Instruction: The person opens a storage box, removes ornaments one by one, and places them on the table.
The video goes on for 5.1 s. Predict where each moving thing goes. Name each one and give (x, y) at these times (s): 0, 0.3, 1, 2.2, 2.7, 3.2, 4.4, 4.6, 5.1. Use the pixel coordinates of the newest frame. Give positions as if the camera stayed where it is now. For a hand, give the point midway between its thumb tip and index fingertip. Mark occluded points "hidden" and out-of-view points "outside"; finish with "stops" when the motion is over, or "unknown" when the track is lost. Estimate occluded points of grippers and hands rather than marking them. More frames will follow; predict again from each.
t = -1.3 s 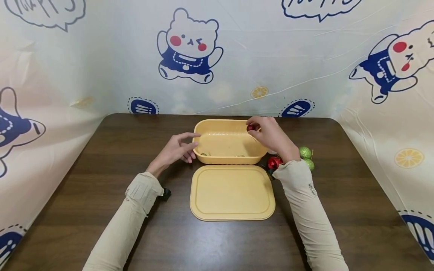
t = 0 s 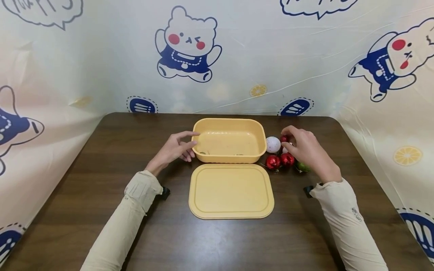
small dark red ball ornament: (285, 139) (291, 153) (287, 167) (294, 175) stops
right hand: (277, 140) (282, 153) (278, 168) (282, 158) (272, 148) (257, 142) (233, 140) (229, 141) (214, 145)

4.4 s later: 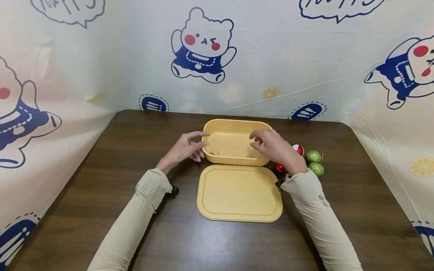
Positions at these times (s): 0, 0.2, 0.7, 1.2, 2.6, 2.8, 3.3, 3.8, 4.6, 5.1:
small gold ornament: hidden hidden hidden hidden hidden hidden (255, 140) (260, 141) (286, 143) (310, 148)
right hand: (244, 142) (240, 143) (224, 146) (214, 150) (213, 154) (226, 151) (242, 145) (249, 145) (270, 144) (297, 148)

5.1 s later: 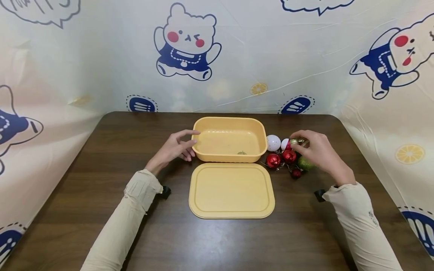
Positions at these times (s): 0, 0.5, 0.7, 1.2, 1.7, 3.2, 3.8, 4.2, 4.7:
small gold ornament: (298, 142) (302, 147) (298, 150) (297, 154) stops
right hand: (286, 143) (294, 147) (292, 149) (293, 149) (291, 148) (245, 139) (227, 151) (230, 152) (232, 151)

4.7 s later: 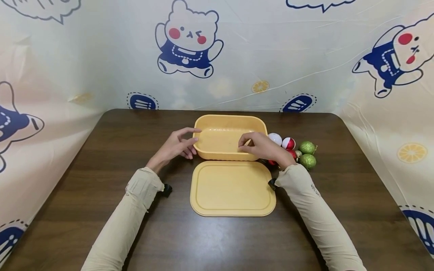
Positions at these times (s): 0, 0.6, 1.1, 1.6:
small gold ornament: hidden (243, 146) (250, 137) (278, 131)
right hand: (233, 149) (235, 147) (242, 138) (270, 130)

